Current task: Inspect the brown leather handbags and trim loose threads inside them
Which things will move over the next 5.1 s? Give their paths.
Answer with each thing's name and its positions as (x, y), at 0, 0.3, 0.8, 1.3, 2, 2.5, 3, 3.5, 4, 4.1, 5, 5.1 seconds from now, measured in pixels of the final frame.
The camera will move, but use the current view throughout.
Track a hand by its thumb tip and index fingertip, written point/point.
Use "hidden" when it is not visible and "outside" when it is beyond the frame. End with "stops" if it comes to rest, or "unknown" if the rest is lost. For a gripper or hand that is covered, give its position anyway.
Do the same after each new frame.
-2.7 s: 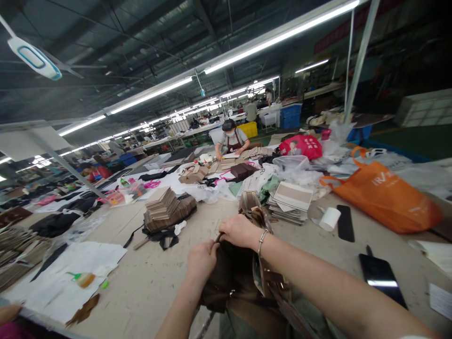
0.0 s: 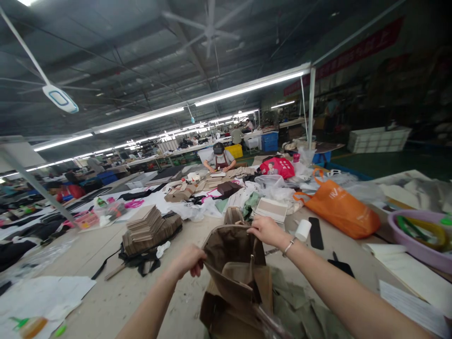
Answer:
left hand: (205, 255)/(202, 269) (215, 258)/(210, 252) (232, 239)/(231, 234) (231, 235)/(230, 238) (230, 234)/(229, 236) (230, 233)/(230, 233) (230, 233)/(230, 233) (225, 235)/(223, 228) (222, 240)/(221, 237) (221, 237)/(221, 237) stops
right hand: (248, 230)/(254, 233) (249, 234)/(255, 237) (249, 235)/(255, 238) (248, 234)/(255, 238) (242, 237)/(243, 240) (241, 234)/(246, 241) (235, 234)/(241, 238) (234, 234)/(240, 236) (234, 236)/(239, 236) (234, 236)/(240, 237) (229, 243)/(232, 233) (229, 242)/(229, 230)

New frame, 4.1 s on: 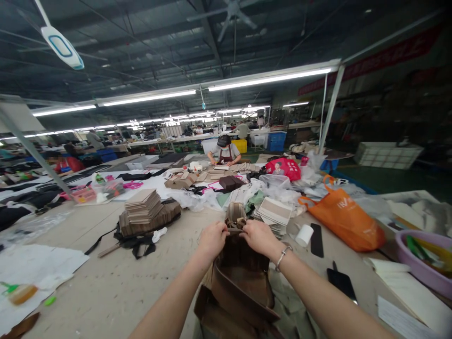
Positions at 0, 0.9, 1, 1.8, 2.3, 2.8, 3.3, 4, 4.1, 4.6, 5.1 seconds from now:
brown leather handbag: (239, 284) (240, 285) (239, 284) (239, 281) (239, 280) (236, 281) (234, 287) (238, 284) (238, 284) (234, 280) (234, 277)
left hand: (227, 233)/(227, 233) (225, 230)/(227, 231) (225, 230)/(226, 231) (225, 231)/(227, 232) (227, 250)/(223, 223) (225, 233)/(228, 228) (226, 229)/(226, 231) (227, 228)/(227, 229) (227, 227)/(227, 227) (216, 239)/(218, 228) (222, 233)/(223, 231)
right hand: (241, 234)/(246, 236) (236, 242)/(239, 231) (235, 240)/(236, 227) (231, 234)/(234, 233) (233, 229)/(237, 230) (234, 230)/(238, 232) (233, 235)/(241, 237) (231, 231)/(236, 233) stops

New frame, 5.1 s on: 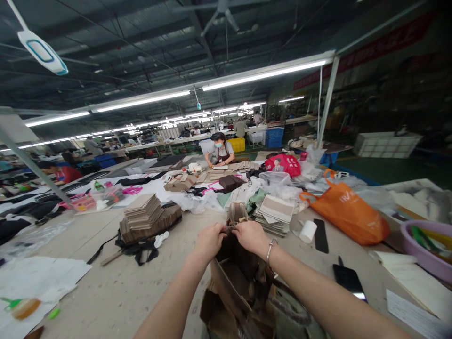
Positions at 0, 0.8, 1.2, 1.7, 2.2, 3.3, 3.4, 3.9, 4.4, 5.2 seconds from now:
brown leather handbag: (238, 281) (240, 282) (242, 285) (242, 288) (242, 286) (239, 278) (240, 282) (236, 290) (241, 293) (240, 296)
right hand: (233, 230)/(239, 233) (231, 231)/(235, 231) (232, 230)/(235, 230) (230, 229)/(235, 231) (241, 235)/(249, 239) (231, 230)/(234, 230) (232, 229)/(235, 230) (229, 230)/(234, 231) (231, 229)/(234, 230) (228, 233)/(230, 229)

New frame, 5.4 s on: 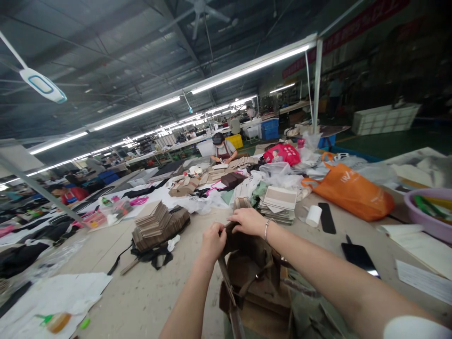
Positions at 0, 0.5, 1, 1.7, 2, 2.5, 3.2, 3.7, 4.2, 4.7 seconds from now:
right hand: (232, 232)/(229, 221) (230, 226)/(233, 225) (228, 225)/(232, 224) (229, 225)/(232, 225) (231, 227)/(233, 225) (229, 227)/(233, 227) (227, 228)/(232, 226) (225, 227)/(226, 228) (225, 227)/(226, 227) (221, 232)/(222, 230)

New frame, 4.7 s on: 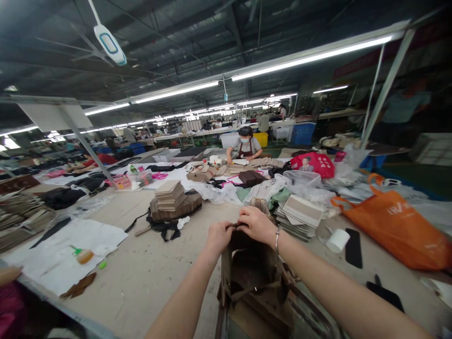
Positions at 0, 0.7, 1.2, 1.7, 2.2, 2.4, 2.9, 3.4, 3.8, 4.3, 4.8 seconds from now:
brown leather handbag: (254, 282) (253, 280) (253, 280) (253, 279) (257, 279) (256, 278) (258, 277) (257, 276) (257, 276) (260, 248) (262, 285)
left hand: (233, 227)/(236, 228) (234, 228)/(238, 227) (234, 226)/(239, 227) (237, 230)/(241, 227) (236, 227)/(239, 228) (237, 227)/(240, 228) (239, 224)/(242, 224) (237, 224)/(241, 225) (241, 228)/(242, 223) (239, 222)/(240, 230) (246, 224)/(245, 220)
right hand: (238, 228)/(240, 226) (240, 225)/(241, 227) (240, 224)/(242, 223) (240, 223)/(241, 223) (246, 227)/(244, 216) (245, 226)/(244, 224) (244, 224)/(243, 224) (242, 223)/(244, 225) (254, 229)/(245, 214) (275, 233)/(269, 219) (323, 279)/(310, 261)

